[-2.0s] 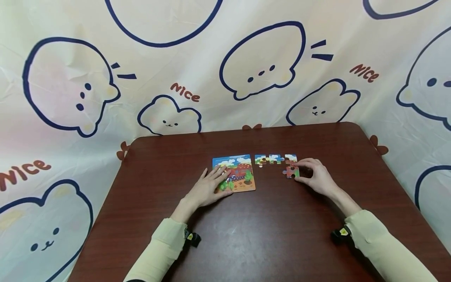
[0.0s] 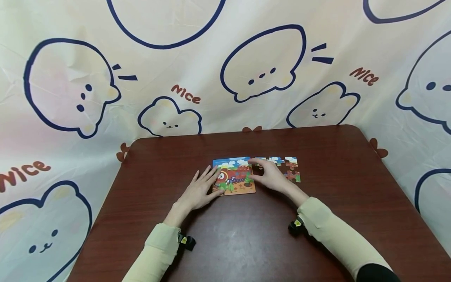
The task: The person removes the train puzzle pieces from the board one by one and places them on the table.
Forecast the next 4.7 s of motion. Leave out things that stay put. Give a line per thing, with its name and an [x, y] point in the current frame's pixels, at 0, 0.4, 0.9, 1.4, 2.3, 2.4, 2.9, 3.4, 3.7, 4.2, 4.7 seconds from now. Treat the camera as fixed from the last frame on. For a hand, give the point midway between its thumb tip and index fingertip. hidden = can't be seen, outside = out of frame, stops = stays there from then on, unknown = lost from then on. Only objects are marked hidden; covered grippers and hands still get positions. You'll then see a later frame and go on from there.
puzzle piece with red train body and purple wheels: [234, 175] [234, 175] [234, 176] [234, 175] [234, 174] [234, 175] [233, 173] [241, 168] [251, 169] [267, 172] [275, 173]
right hand: [243, 169] [230, 175] [228, 174] [227, 174] [227, 173] [227, 173] [229, 170] [240, 167] [250, 168] [265, 170] [273, 172]

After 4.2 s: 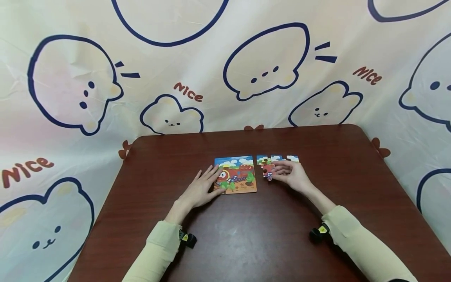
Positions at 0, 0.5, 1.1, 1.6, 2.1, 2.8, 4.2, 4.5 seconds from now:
puzzle piece with red train body and purple wheels: [268, 171] [277, 172] stops
right hand: [267, 169] [275, 171] [277, 173] [277, 172] [270, 165] [234, 171] [222, 175] [223, 175]

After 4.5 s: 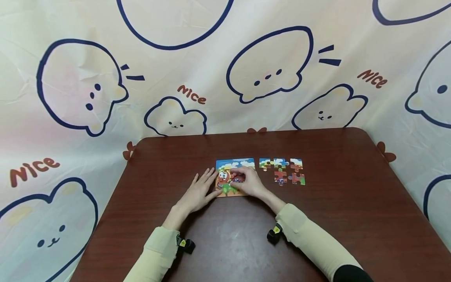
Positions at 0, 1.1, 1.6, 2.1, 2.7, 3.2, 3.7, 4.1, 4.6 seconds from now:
puzzle piece with train face: [223, 175] [226, 178] [226, 177] [226, 175] [235, 167] [254, 170] [265, 174] stops
right hand: [225, 177] [225, 178] [226, 176] [225, 175] [233, 167] [254, 169] [264, 174] stops

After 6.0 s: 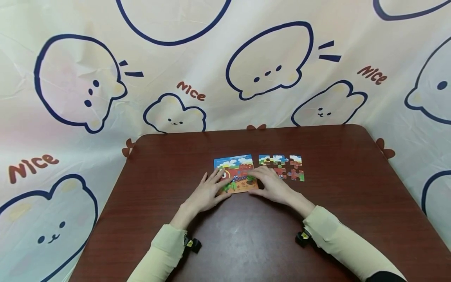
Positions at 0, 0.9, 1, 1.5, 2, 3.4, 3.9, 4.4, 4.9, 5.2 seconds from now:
corner puzzle piece with cactus and rock: [249, 184] [249, 182] [249, 182] [249, 181] [248, 181] [254, 180] [270, 182] [290, 184] [297, 186] [298, 187]
right hand: [241, 183] [241, 182] [240, 182] [240, 181] [240, 180] [252, 179] [269, 181] [288, 181] [295, 184] [295, 185]

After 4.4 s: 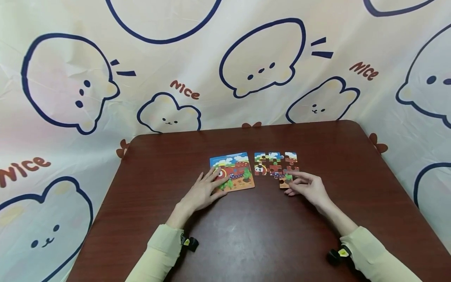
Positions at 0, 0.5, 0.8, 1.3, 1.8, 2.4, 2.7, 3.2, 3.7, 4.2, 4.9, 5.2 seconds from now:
right hand: [284, 178] [290, 181] [290, 181] [290, 182] [289, 177] [255, 178] [242, 178] [238, 180] [236, 181] [233, 179] [229, 179] [228, 178]

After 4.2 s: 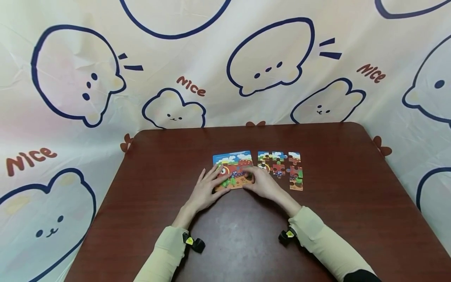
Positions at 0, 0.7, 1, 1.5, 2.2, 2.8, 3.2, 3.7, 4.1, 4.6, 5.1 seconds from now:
puzzle piece with green cactus and sand: [235, 183] [233, 181] [232, 181] [233, 180] [262, 180] [276, 184] stops
left hand: [226, 182] [226, 182] [226, 182] [226, 182] [224, 179] [223, 178] [223, 178] [223, 179] [221, 177] [213, 175] unknown
right hand: [237, 177] [232, 177] [231, 176] [231, 175] [260, 178] [274, 182] [276, 183] [276, 183] [272, 175] [252, 174] [230, 174]

